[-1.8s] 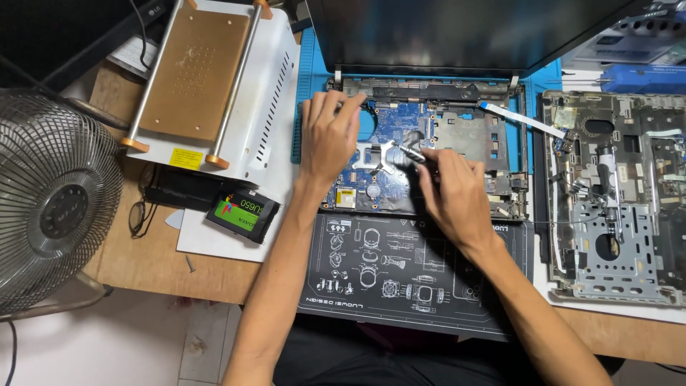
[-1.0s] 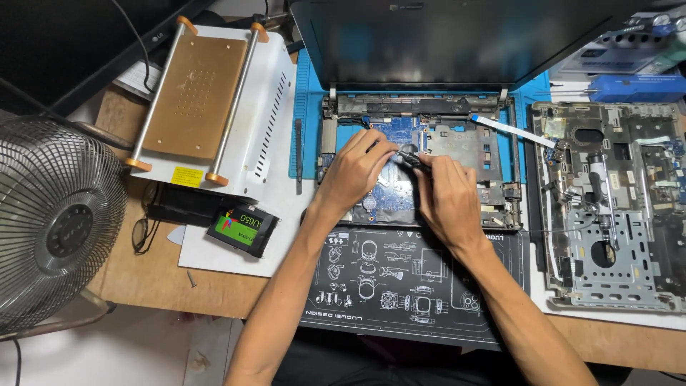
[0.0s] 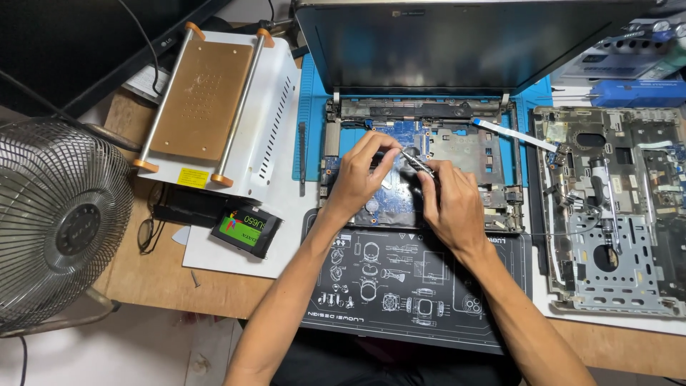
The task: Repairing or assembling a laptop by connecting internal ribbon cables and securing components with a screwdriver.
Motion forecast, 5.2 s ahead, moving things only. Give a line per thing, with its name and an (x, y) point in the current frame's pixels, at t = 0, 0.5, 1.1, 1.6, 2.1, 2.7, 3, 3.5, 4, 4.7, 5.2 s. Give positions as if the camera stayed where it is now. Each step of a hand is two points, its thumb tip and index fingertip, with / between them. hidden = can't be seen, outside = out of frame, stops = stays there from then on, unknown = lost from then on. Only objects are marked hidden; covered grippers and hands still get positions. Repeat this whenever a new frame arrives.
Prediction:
black precision screwdriver: (417, 164) (417, 166) (415, 162) (415, 165) (416, 165) (417, 165) (422, 174) (431, 169) (383, 135) (322, 152) (319, 157)
left hand: (397, 149)/(400, 148) (399, 155)/(403, 152) (401, 155)/(404, 145) (399, 154)/(401, 151) (389, 147)/(395, 146) (386, 146)/(389, 147) (384, 148)/(388, 149) (389, 153)/(394, 154) (293, 112)/(331, 105) (269, 114)/(322, 105) (269, 114)/(322, 106)
right hand: (421, 176)/(425, 172) (418, 178)/(425, 174) (427, 173)/(426, 176) (424, 176)/(425, 174) (425, 175)/(425, 173) (423, 176)/(423, 165) (418, 179)/(423, 173) (426, 173)/(432, 163) (373, 147)/(390, 111) (325, 162)/(315, 134) (322, 167)/(313, 143)

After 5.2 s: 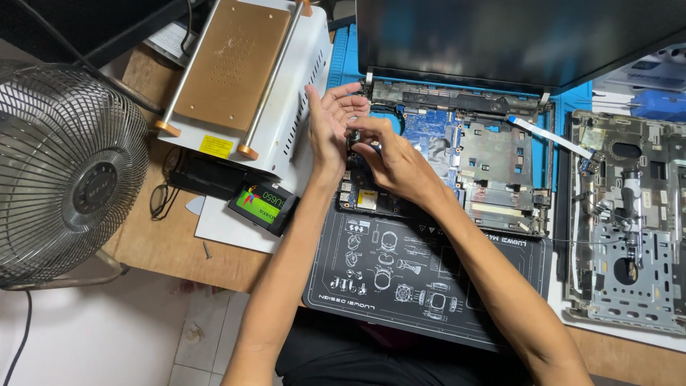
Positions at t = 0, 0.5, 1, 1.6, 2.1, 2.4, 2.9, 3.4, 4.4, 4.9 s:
black precision screwdriver: (355, 137) (354, 133) (354, 131) (352, 133) (347, 139) (384, 127) (622, 158) (642, 158) (632, 140) (513, 164)
small green wireless card with antenna wires: (592, 138) (592, 138) (592, 138) (592, 138) (592, 138) (592, 138) hidden hidden (602, 128) (469, 166)
white ribbon cable with blue tip: (550, 135) (550, 135) (550, 135) (550, 135) (550, 135) (550, 135) (550, 135) (523, 121) (510, 137) (482, 143)
left hand: (304, 87)/(357, 84) (303, 88)/(358, 84) (302, 87)/(357, 85) (303, 86)/(357, 84) (305, 85)/(358, 84) (334, 83)/(370, 88) (498, 168)/(499, 161) (569, 145)/(585, 141) (510, 138)/(514, 136) (456, 131)/(468, 134)
right hand: (356, 148)/(352, 122) (350, 145)/(357, 138) (353, 139)/(362, 131) (349, 145)/(358, 137) (346, 150)/(346, 145) (383, 128)/(384, 116) (602, 156)/(605, 154) (627, 163)/(620, 153) (598, 139)/(612, 139) (478, 174)/(475, 169)

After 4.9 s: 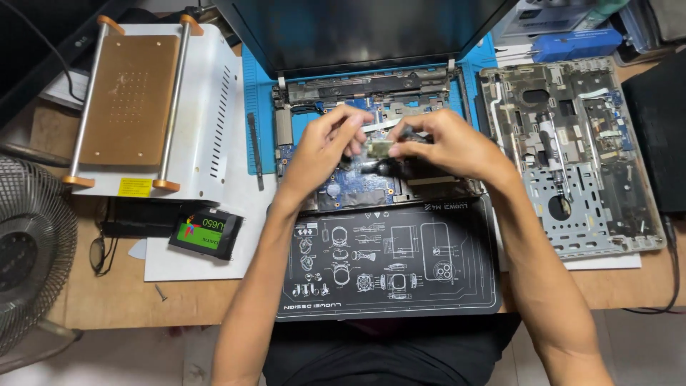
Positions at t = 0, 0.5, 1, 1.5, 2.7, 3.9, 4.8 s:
black precision screwdriver: (420, 137) (331, 158) (331, 159) (313, 174) (311, 179) (315, 180) (317, 182)
small green wireless card with antenna wires: (379, 149) (305, 176) (301, 175) (294, 172) (297, 181) stops
thin black pry tool: (255, 150) (255, 150) (255, 150) (255, 150) (255, 150) (231, 141) (225, 146)
left hand: (358, 118)/(372, 118) (295, 172)/(300, 162) (289, 173)/(294, 163) (286, 173)/(286, 161) (281, 177)/(284, 164) (296, 181)/(295, 170) (295, 183)/(292, 170)
right hand: (391, 154)/(388, 150) (310, 176)/(309, 165) (308, 179)/(304, 167) (314, 188)/(303, 172) (313, 191)/(307, 183) (328, 189)/(315, 187) (324, 194)/(320, 185)

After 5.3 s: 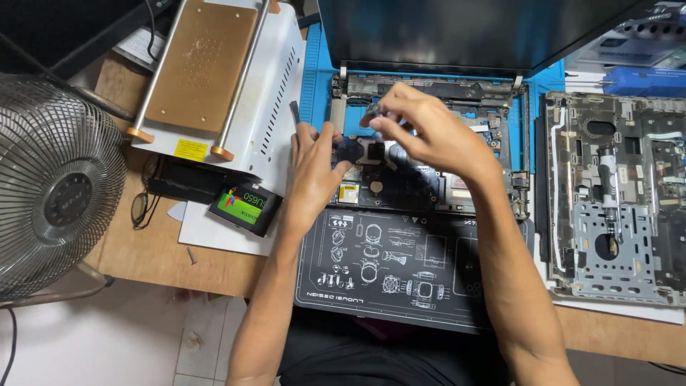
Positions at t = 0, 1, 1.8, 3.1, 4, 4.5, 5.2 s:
black precision screwdriver: (374, 112) (420, 84) (427, 79) (423, 71) (349, 142) (339, 154) (338, 158)
left hand: (346, 165)/(338, 144) (396, 113)/(390, 118) (396, 113)/(398, 108) (380, 105)/(385, 103) (297, 79)/(336, 79) stops
right hand: (375, 123)/(380, 132) (417, 70)/(437, 76) (431, 58)/(442, 65) (424, 57)/(443, 56) (342, 160)/(347, 146) (337, 168)/(340, 158) (338, 170)/(341, 159)

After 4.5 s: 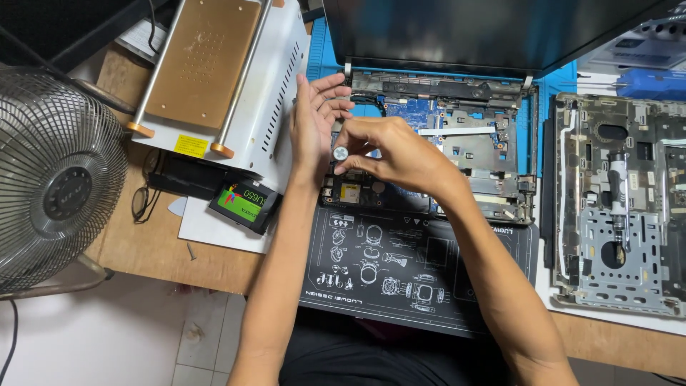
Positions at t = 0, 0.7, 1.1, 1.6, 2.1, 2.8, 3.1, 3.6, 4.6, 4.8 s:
left hand: (297, 77)/(341, 76) (296, 77)/(341, 76) (323, 81)/(346, 81) (340, 191)/(344, 163) (343, 172)/(346, 165) (326, 204)/(351, 153) (326, 200)/(350, 170) (331, 202)/(350, 161) (348, 170)/(335, 173) (347, 173)/(334, 176)
right hand: (338, 168)/(342, 159) (339, 170)/(342, 160) (341, 169)/(345, 160) (334, 162)/(354, 171) (341, 168)/(333, 154) (332, 174)/(331, 161) (331, 175)/(331, 164) (334, 172)/(333, 158) stops

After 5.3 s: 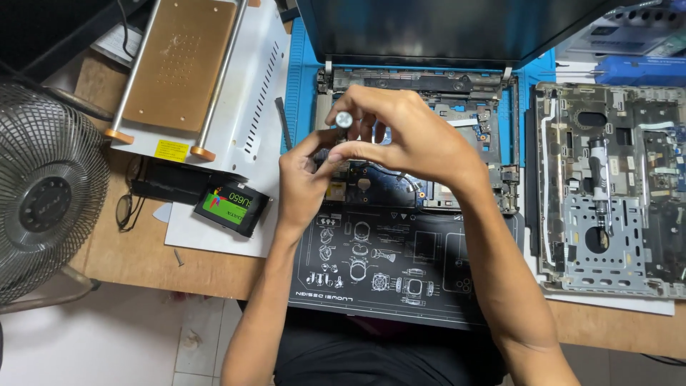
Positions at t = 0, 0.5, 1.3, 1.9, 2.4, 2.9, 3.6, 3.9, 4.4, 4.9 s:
black precision screwdriver: (343, 127) (568, 60) (551, 173) (526, 210) (529, 211) (526, 217) (567, 203) (566, 203) (555, 202) (559, 211)
left hand: (354, 149)/(355, 138) (475, 163)/(474, 138) (469, 203)/(479, 201) (468, 205)/(481, 200) (471, 205)/(487, 200) (474, 206)/(486, 202) (469, 206)/(482, 203) (468, 207)/(483, 203) (474, 204)/(483, 206) (474, 204)/(479, 207)
right hand: (329, 156)/(340, 126) (560, 68)/(536, 83) (536, 180)/(541, 171) (527, 219)/(519, 218) (523, 221)/(519, 206) (520, 223)/(514, 207) (562, 204)/(565, 197) (562, 200)/(566, 196) (552, 198)/(558, 192) (549, 207)/(558, 201)

